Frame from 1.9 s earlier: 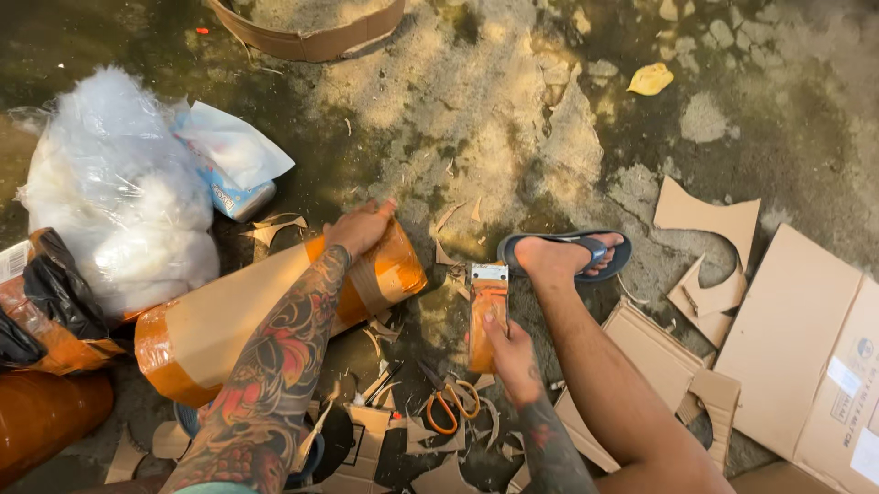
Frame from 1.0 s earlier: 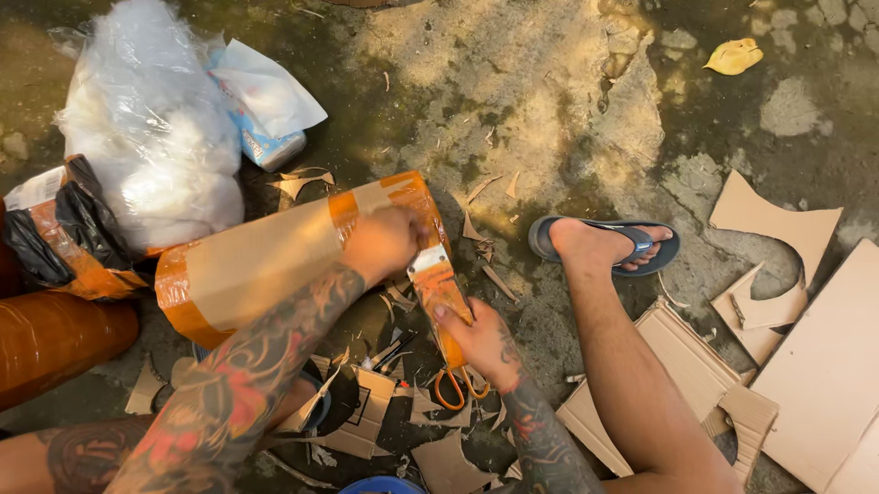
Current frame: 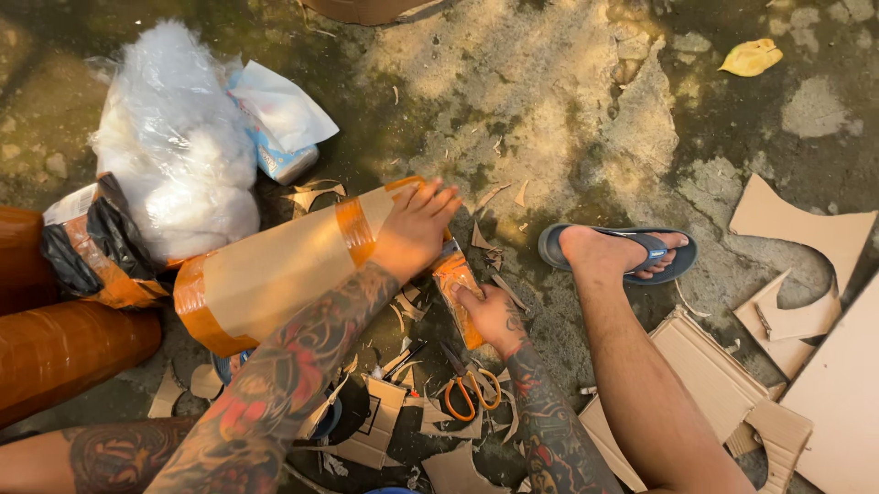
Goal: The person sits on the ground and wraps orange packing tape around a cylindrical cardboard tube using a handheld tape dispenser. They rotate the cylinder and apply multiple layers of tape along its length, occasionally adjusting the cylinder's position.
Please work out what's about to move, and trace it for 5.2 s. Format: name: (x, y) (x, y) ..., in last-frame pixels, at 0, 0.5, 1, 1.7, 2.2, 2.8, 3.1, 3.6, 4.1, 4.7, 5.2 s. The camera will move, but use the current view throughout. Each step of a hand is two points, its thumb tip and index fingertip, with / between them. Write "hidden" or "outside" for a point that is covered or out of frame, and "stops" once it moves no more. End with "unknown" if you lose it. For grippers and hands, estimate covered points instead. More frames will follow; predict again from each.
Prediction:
cardboard tube partly wrapped in orange tape: (305, 263) (309, 266) (369, 255) (374, 229) (359, 226) (367, 207) (366, 216) (343, 267) (317, 268) (327, 263) (324, 221)
orange handheld tape dispenser: (460, 291) (461, 291) (498, 320) (479, 266) (474, 330) (477, 305) (479, 300) (483, 266) (485, 277) (462, 375) (466, 311)
left hand: (437, 223)/(447, 190) (407, 318)/(386, 249) (426, 309)/(464, 224) (430, 296)/(455, 238) (423, 270)/(457, 227) (431, 268)/(471, 198) (430, 273)/(468, 190) (418, 273)/(425, 195) (416, 312)/(433, 220) (418, 307)/(433, 215) (420, 261)/(437, 162)
right hand: (503, 251)/(514, 267) (474, 282)/(478, 295) (500, 316)/(501, 324) (479, 271)/(476, 292) (477, 329)/(473, 342) (479, 299)/(469, 310) (483, 298)/(472, 307) (482, 229)/(472, 243) (482, 242)/(490, 260) (469, 367)/(460, 385) (561, 244)/(561, 264)

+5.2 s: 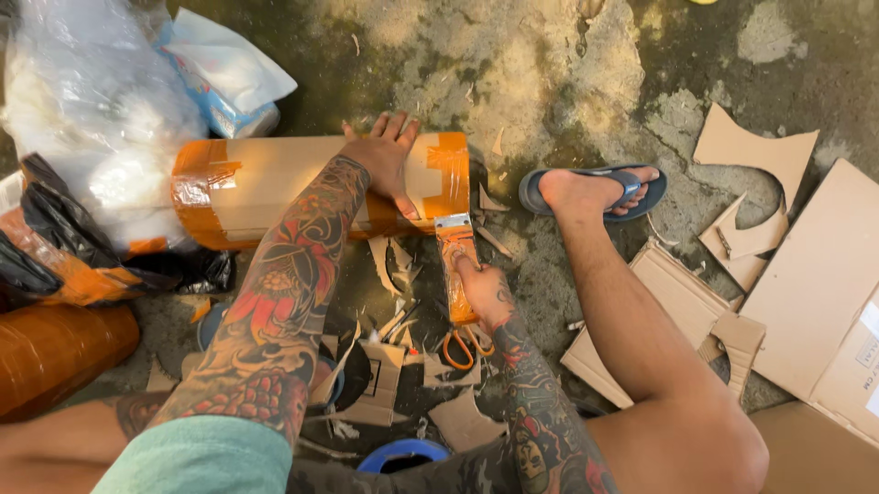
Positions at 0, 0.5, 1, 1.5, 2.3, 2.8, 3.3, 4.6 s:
cardboard tube partly wrapped in orange tape: (313, 187) (312, 161) (316, 159) (313, 159) (313, 161) (315, 159) (316, 159) (316, 122)
orange handheld tape dispenser: (459, 265) (462, 210) (467, 240) (458, 252) (511, 121) (513, 235) (461, 262) (460, 186)
left hand: (410, 220)/(415, 117) (416, 181)/(421, 129) (418, 205)/(434, 132) (423, 205)/(435, 128) (416, 204)/(434, 129) (419, 203)/(437, 125) (417, 205)/(436, 129) (415, 144)/(432, 66)
right hand: (546, 188)/(545, 209) (620, 155)/(596, 162) (485, 214)/(481, 239) (494, 221)/(491, 239) (513, 82)/(526, 117) (524, 217)/(509, 224) (472, 255)/(467, 273) (467, 164)/(459, 190)

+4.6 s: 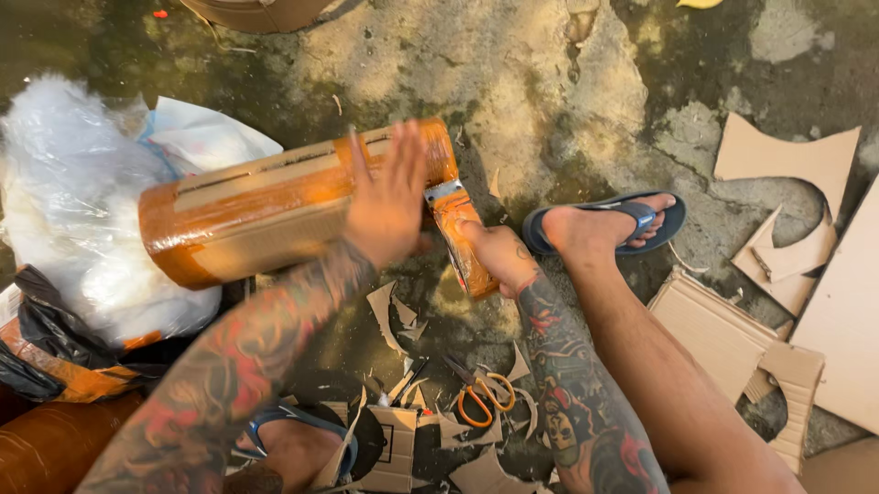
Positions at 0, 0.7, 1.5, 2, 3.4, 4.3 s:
cardboard tube partly wrapped in orange tape: (295, 202) (290, 191) (301, 195) (311, 212) outside outside
orange handheld tape dispenser: (461, 237) (487, 278) (488, 283) (525, 326) stops
left hand: (405, 206)/(412, 128) (405, 222)/(412, 136) (411, 203)/(416, 133) (428, 149)/(390, 104) outside outside
right hand: (463, 223)/(459, 247) (556, 200)/(562, 220) (584, 200)/(589, 212) (500, 236)/(471, 235) outside outside/(456, 403)

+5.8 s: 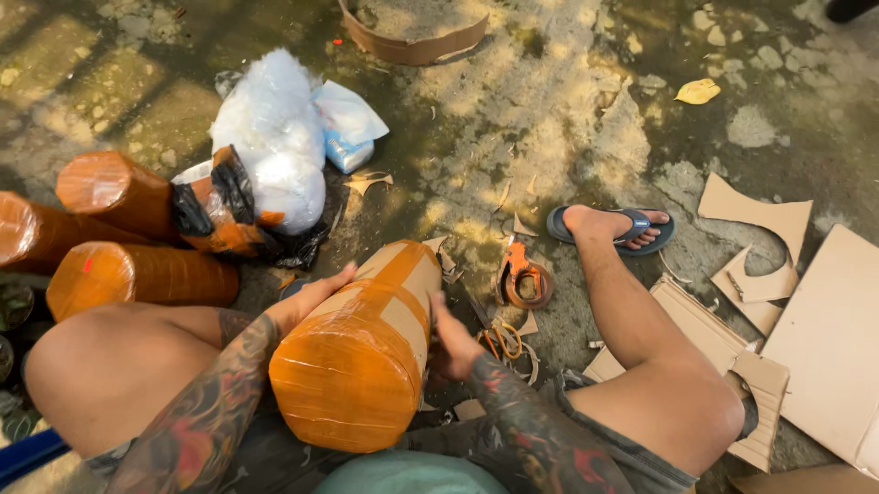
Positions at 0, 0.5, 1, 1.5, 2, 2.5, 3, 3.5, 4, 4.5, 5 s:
cardboard tube partly wrapped in orange tape: (368, 343) (417, 236) (419, 245) (414, 238) (441, 228) (444, 240) (440, 250) (444, 245) (415, 217) stops
orange handheld tape dispenser: (523, 277) (523, 277) (526, 264) (526, 220) (554, 261) (503, 261) (536, 271) (510, 291) (495, 288) (489, 337) (455, 273)
left hand: (347, 271)/(360, 285) (392, 228)/(388, 227) (405, 244)/(378, 244) (441, 277)/(378, 271) (483, 254)/(415, 259) (431, 179)/(429, 193) (412, 195)/(384, 168) (428, 178)/(402, 141) (451, 209)/(465, 233) (414, 309)/(422, 294) (433, 224)/(435, 229)
right hand: (449, 284)/(434, 302) (416, 232)/(449, 213) (573, 185)/(583, 197) (560, 193)/(541, 204) (571, 270)/(552, 280) (517, 272)/(507, 265) (550, 279)/(534, 277) (519, 298)/(510, 291) (487, 309)/(494, 280) (489, 365)/(489, 320) (453, 281)/(454, 284)

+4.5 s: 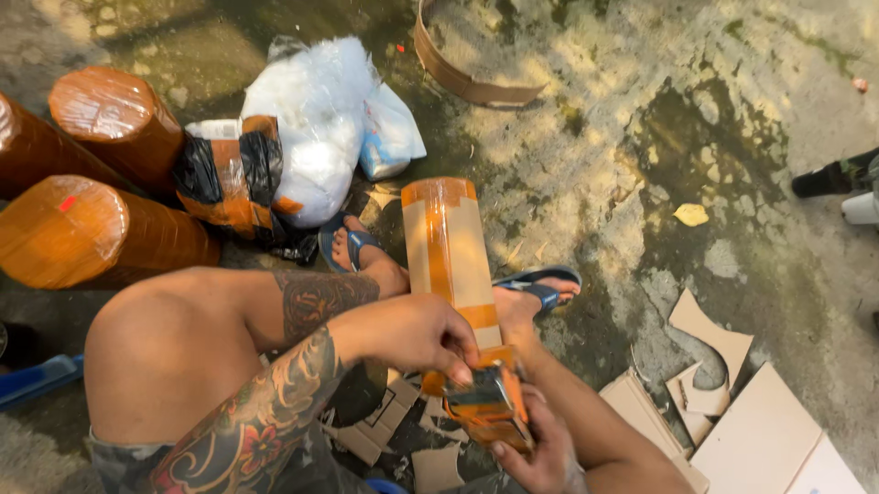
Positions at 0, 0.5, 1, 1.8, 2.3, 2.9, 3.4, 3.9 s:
cardboard tube partly wrapped in orange tape: (449, 274) (449, 274) (449, 274) (439, 264) stops
orange handheld tape dispenser: (490, 408) (465, 323) (471, 267) (463, 246) (459, 249) (484, 341) (503, 450) (502, 444)
left hand: (460, 382)/(463, 362) (449, 269)/(449, 274) (459, 202)/(453, 185) (445, 190)/(443, 166) (472, 198)/(467, 172) unknown
right hand: (498, 445)/(504, 397) (470, 341)/(466, 342) (475, 268)/(466, 281) (468, 245)/(462, 261) (464, 241)/(464, 262) (483, 334)/(485, 356) (500, 435)/(496, 462) (495, 424)/(494, 455)

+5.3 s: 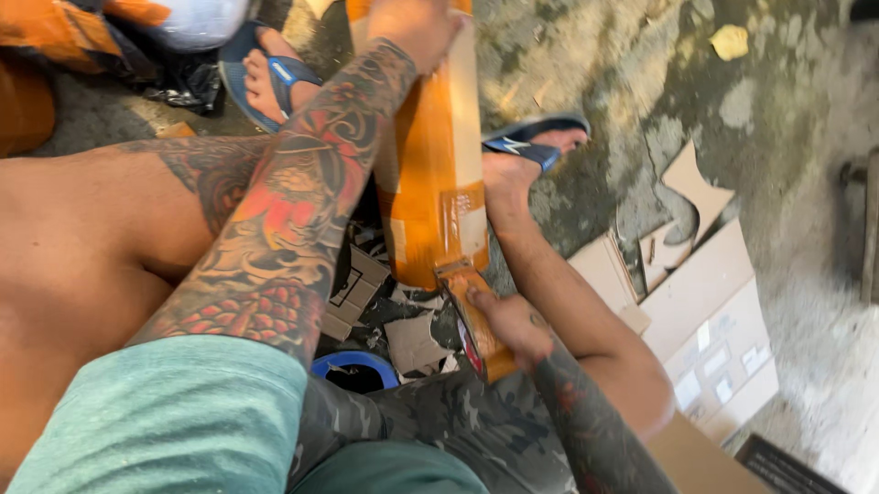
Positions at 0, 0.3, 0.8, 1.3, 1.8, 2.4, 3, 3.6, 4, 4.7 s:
cardboard tube partly wrapped in orange tape: (429, 137) (425, 125) (420, 129) (433, 138) (440, 148) (443, 166) (440, 160) (471, 165) (471, 165) (446, 148)
orange handheld tape dispenser: (474, 320) (475, 324) (477, 334) (516, 324) (625, 277) (560, 273) (566, 284) (556, 295) (530, 356) (466, 233)
left hand: (463, 23)/(440, 14) (458, 161)/(485, 152) (476, 266)/(483, 216) (489, 275)/(493, 223) (485, 291)/(491, 221) (464, 104)/(470, 61) outside (531, 30)/(540, 9) (559, 347)/(542, 330) (444, 52)/(436, 46)
right hand: (472, 295)/(477, 323) (470, 288)/(476, 308) (474, 309)/(470, 336) (486, 259)/(507, 272) (668, 253)/(630, 270) (579, 294)/(550, 290) (585, 312)/(558, 292) (571, 346)/(547, 290) (530, 402)/(552, 344) (468, 241)/(465, 241)

